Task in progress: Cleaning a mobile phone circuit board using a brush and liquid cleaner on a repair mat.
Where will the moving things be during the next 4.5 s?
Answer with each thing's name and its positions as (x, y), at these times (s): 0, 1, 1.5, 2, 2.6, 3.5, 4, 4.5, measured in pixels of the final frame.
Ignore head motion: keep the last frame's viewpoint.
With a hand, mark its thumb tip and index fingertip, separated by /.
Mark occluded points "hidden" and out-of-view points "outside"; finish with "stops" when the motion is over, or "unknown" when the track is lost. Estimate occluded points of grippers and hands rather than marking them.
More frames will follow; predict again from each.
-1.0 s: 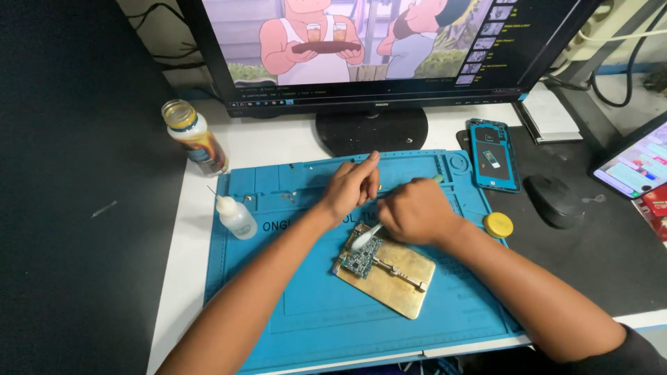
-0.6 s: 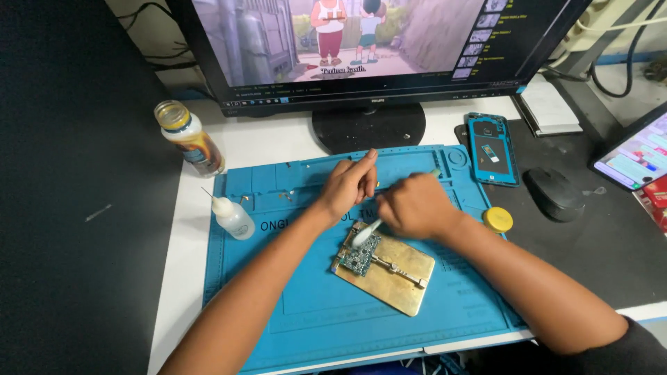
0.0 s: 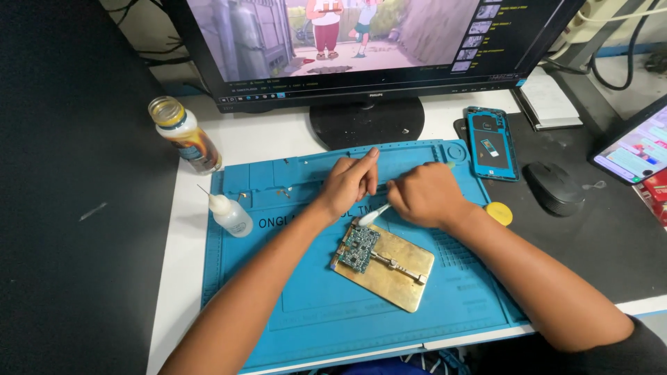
white and green toothbrush: (380, 210) (373, 228) stops
right hand: (387, 186)/(418, 201) (378, 200)/(406, 214) (376, 198)/(404, 209) (378, 197)/(404, 213) (380, 192)/(412, 208) (385, 190)/(413, 207) (378, 195)/(410, 209) (380, 194)/(409, 211)

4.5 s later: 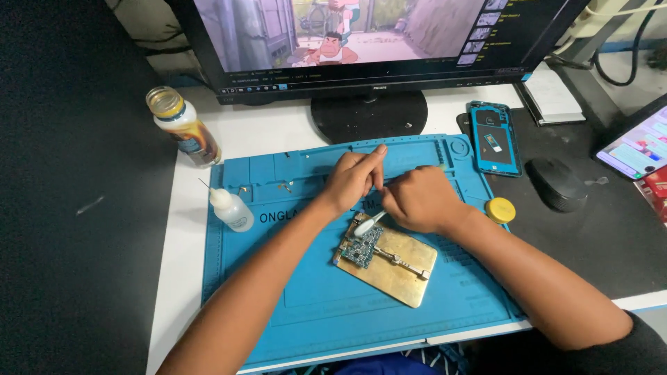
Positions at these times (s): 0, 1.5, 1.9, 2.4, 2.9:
right hand: (382, 188)/(411, 206) (376, 198)/(405, 211) (372, 200)/(405, 212) (384, 186)/(414, 200) (391, 185)/(415, 199)

